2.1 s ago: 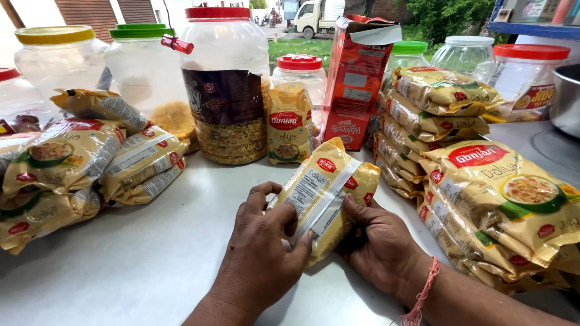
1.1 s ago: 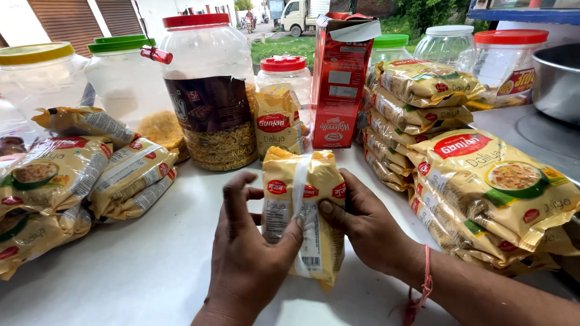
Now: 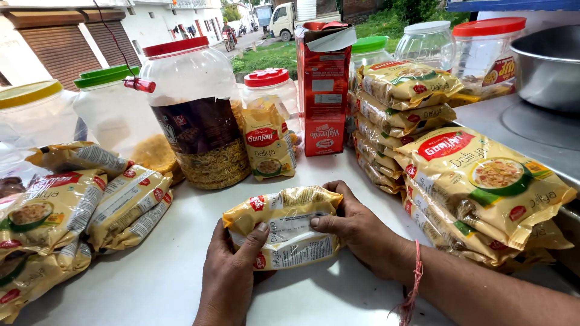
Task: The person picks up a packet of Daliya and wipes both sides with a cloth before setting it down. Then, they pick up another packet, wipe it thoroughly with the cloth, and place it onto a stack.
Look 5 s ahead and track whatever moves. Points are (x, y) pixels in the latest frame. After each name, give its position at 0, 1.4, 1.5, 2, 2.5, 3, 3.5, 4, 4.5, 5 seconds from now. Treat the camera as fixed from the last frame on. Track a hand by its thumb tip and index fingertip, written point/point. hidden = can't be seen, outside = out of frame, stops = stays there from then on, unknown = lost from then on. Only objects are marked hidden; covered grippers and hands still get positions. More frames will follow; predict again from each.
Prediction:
left hand: (265, 213)/(253, 215) (270, 230)/(256, 217) (270, 229)/(256, 216) (271, 229)/(256, 219) (270, 228)/(257, 220) (270, 228)/(257, 222) (270, 228)/(257, 219) (271, 228)/(258, 220) (274, 235)/(258, 215) (280, 236)/(264, 226)
right hand: (313, 218)/(315, 195) (328, 238)/(316, 198) (328, 238)/(317, 198) (328, 237)/(316, 199) (328, 238)/(317, 200) (327, 238)/(317, 200) (328, 238)/(317, 200) (328, 234)/(316, 202) (324, 209)/(309, 197) (303, 241)/(301, 202)

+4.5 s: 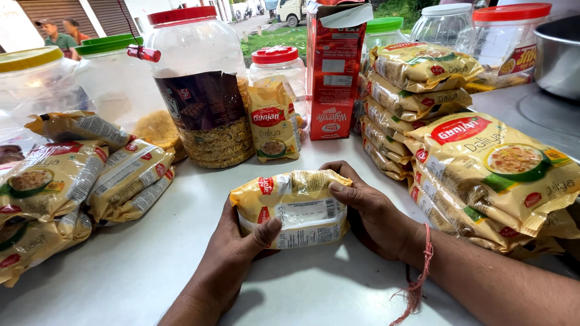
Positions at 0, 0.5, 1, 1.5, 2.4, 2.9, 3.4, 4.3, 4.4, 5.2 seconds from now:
yellow Gunjan Daliya packet: (291, 209) (288, 209) (294, 208) (289, 205) (299, 258) (281, 234) (298, 221) (310, 242) (304, 243) (256, 281)
left hand: (278, 211)/(261, 192) (284, 213)/(267, 203) (265, 213)/(256, 193) (252, 202)/(247, 199) (272, 243)/(254, 230) (269, 248)/(237, 192) (261, 225)/(247, 197) (269, 223)/(269, 222) (269, 221)/(269, 225) (262, 218)/(256, 207)
right hand: (332, 187)/(315, 175) (308, 219)/(306, 180) (316, 213)/(312, 187) (315, 205)/(313, 178) (313, 232)/(322, 205) (312, 233)/(312, 177) (321, 205)/(327, 170) (285, 276)/(290, 198) (281, 265)/(291, 176) (320, 273)/(289, 227)

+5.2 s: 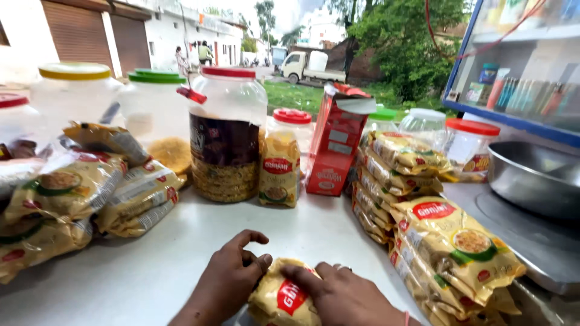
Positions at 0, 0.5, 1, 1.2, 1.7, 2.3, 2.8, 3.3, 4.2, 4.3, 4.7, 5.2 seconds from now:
yellow Gunjan Daliya packet: (290, 294) (421, 200) (424, 194) (428, 196) (424, 211) stops
yellow Gunjan Daliya packet: (69, 184) (69, 184) (69, 184) (69, 184) (69, 184) (77, 179) (103, 206) (236, 259) (294, 268) (295, 267) (291, 271) (288, 271)
grey cloth with red patch: hidden hidden hidden hidden hidden hidden hidden hidden (308, 273) (279, 276) (313, 276) (316, 287)
left hand: (271, 255)/(264, 245) (249, 255)/(245, 249) (242, 238)/(241, 237) (240, 238)/(240, 236) (235, 235)/(233, 230) (83, 222)/(65, 193) (169, 247)/(128, 232) (201, 243)/(182, 237) (248, 276)/(245, 275) (255, 276)/(251, 275) (251, 269)/(240, 270) (248, 291)/(249, 285)
right hand: (312, 307)/(289, 266) (400, 230)/(396, 175) (402, 191)/(421, 157) (400, 190)/(420, 158) (377, 197)/(398, 155) (253, 299)/(250, 281) unknown

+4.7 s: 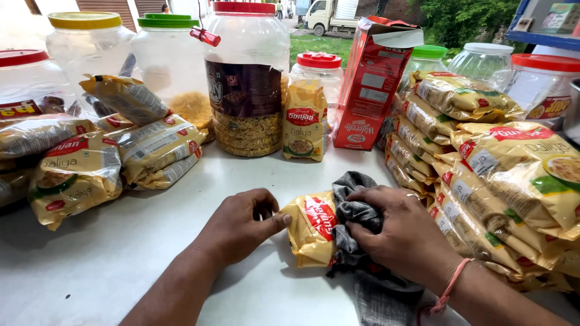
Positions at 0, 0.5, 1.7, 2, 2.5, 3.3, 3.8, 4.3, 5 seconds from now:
yellow Gunjan Daliya packet: (328, 228) (323, 231) (309, 245) (313, 246) (316, 247) (315, 257) (326, 258) (323, 250) (324, 249)
grey cloth with red patch: (364, 235) (369, 248) (313, 267) (318, 267) (316, 269) (327, 261) (407, 323) (372, 260) (326, 275)
left hand: (293, 224)/(280, 224) (290, 247)/(291, 240) (278, 267)/(298, 247) (284, 265)/(303, 248) (283, 269)/(303, 247) (282, 273)/(307, 249) (286, 273)/(310, 249) (287, 270)/(300, 254) (288, 272)/(305, 255)
right hand: (350, 227)/(352, 197) (350, 230)/(346, 201) (303, 290)/(298, 239) (314, 270)/(315, 227) (309, 278)/(307, 230) (321, 268)/(326, 220) (380, 296)/(348, 254) (354, 221)/(374, 190) (333, 279)/(317, 241)

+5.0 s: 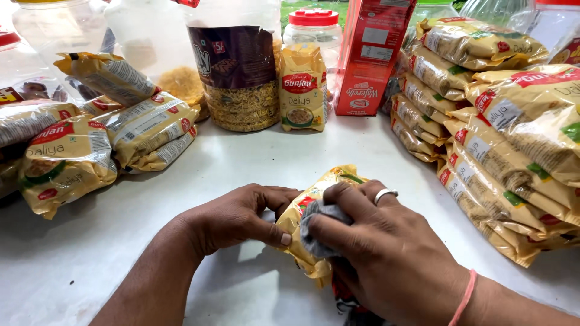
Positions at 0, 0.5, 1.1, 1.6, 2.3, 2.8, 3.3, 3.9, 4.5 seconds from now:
yellow Gunjan Daliya packet: (324, 220) (329, 220) (333, 220) (325, 220) (333, 220) (328, 216) (330, 213) (357, 216) (349, 213)
grey cloth with red patch: (331, 249) (356, 274) (379, 247) (373, 265) (416, 298) (381, 288) (329, 274) (360, 274) (364, 276)
left hand: (289, 248)/(307, 230) (289, 248)/(310, 227) (295, 243)/(308, 231) (289, 244)/(312, 222) (286, 247)/(310, 226) (286, 243)/(313, 220) (301, 236)/(297, 241) (299, 230)/(294, 245) (332, 238)/(320, 244)
right hand: (338, 253)/(319, 214) (353, 270)/(328, 234) (355, 214)/(346, 184) (363, 241)/(341, 215) (395, 315)/(360, 291) (373, 304)/(334, 278) (347, 303)/(310, 271) (352, 321)/(353, 304) (369, 280)/(345, 240)

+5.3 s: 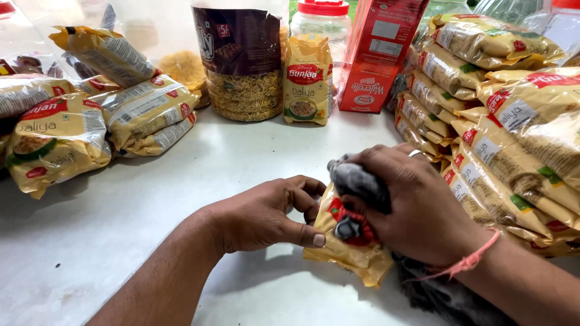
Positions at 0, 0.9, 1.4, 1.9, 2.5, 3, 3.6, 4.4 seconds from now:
yellow Gunjan Daliya packet: (353, 228) (344, 252) (349, 257) (349, 257) (359, 255) (354, 257) (362, 257) (343, 226)
grey cloth with red patch: (372, 213) (359, 230) (346, 238) (347, 228) (378, 208) (360, 221) (386, 215) (380, 210)
left hand: (324, 243)/(325, 230) (308, 242)/(323, 232) (310, 244)/(324, 234) (314, 243)/(323, 237) (311, 248)/(340, 230) (311, 247)/(335, 236) (313, 246)/(341, 230) (335, 267)/(319, 173)
right hand: (347, 207)/(343, 170) (340, 220)/(340, 194) (336, 231)/(331, 195) (328, 221)/(326, 190) (351, 195)/(364, 177) (345, 206)/(352, 184) (360, 192)/(376, 181) (360, 185)/(371, 168)

